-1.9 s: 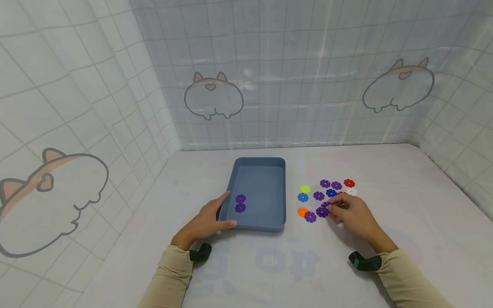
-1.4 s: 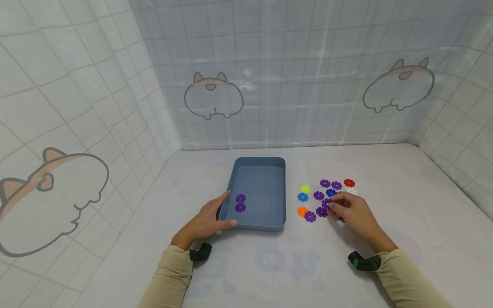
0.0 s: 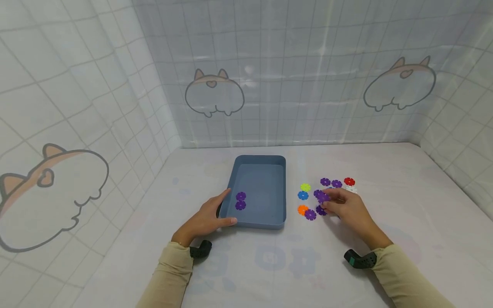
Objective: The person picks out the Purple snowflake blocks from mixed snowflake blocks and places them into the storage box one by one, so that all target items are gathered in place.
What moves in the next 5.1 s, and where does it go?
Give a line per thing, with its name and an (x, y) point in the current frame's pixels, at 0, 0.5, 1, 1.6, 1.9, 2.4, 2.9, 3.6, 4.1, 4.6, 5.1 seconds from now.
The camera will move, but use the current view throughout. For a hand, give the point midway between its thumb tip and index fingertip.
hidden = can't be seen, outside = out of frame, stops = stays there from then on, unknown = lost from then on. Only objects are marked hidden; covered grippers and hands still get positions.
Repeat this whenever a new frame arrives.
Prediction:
purple snowflake block: (324, 198) (307, 197) (292, 189) (276, 181) (271, 180) (263, 180) (260, 181) (255, 181) (250, 183) (246, 184) (244, 186)
right hand: (317, 199) (301, 198) (286, 190) (270, 181) (265, 179) (257, 180) (254, 180) (249, 180) (244, 183) (241, 185) (238, 186)

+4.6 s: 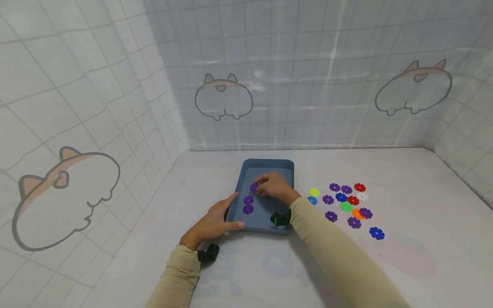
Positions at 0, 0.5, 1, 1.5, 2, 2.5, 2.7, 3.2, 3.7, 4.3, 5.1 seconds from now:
right hand: (248, 188) (246, 190) (244, 190) (244, 190) (244, 190) (242, 193) (243, 193) (243, 193) (245, 192) (255, 183) (290, 187)

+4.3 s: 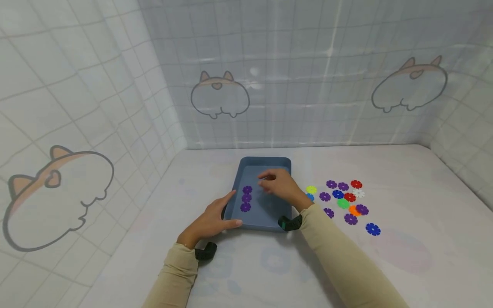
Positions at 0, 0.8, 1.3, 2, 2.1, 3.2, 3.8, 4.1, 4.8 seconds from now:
right hand: (252, 182) (287, 185) (307, 193) (318, 204) (317, 207) (311, 218) (313, 218) (313, 218) (313, 212)

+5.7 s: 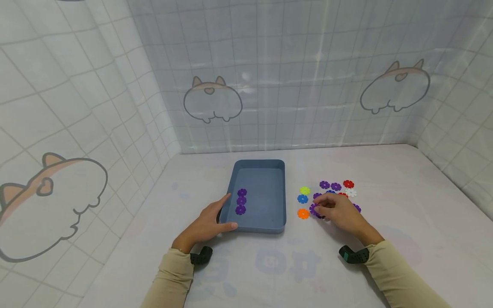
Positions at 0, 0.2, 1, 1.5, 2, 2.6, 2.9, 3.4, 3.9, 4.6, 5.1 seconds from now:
purple snowflake block: (314, 209) (315, 208) (315, 206) (312, 205) (309, 198) (300, 195) (295, 194) (286, 189) (278, 184) (272, 183) (267, 182)
right hand: (309, 208) (309, 207) (309, 205) (306, 204) (303, 197) (295, 193) (289, 193) (280, 187) (273, 182) (266, 181) (261, 181)

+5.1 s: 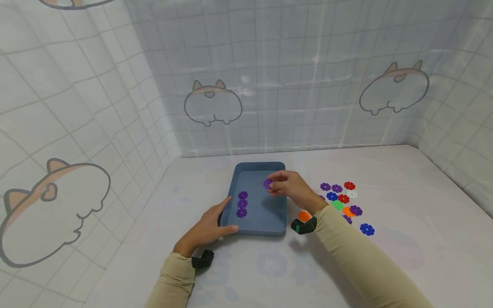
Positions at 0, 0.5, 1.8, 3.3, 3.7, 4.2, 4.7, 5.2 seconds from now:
purple snowflake block: (268, 184) (261, 183) (253, 186) (249, 187) stops
right hand: (262, 183) (255, 183) (247, 185) (243, 187) stops

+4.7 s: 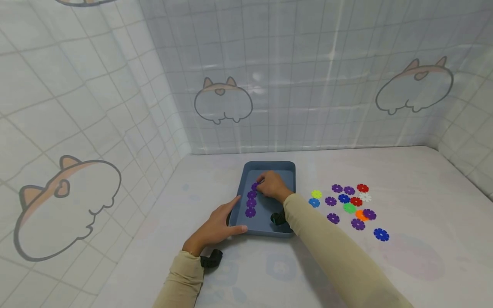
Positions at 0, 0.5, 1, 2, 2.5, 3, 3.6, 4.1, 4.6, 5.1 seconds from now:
right hand: (251, 186) (251, 186) (252, 186) (293, 179) (306, 184) (318, 191) (328, 200) (329, 210) (327, 217) (325, 220)

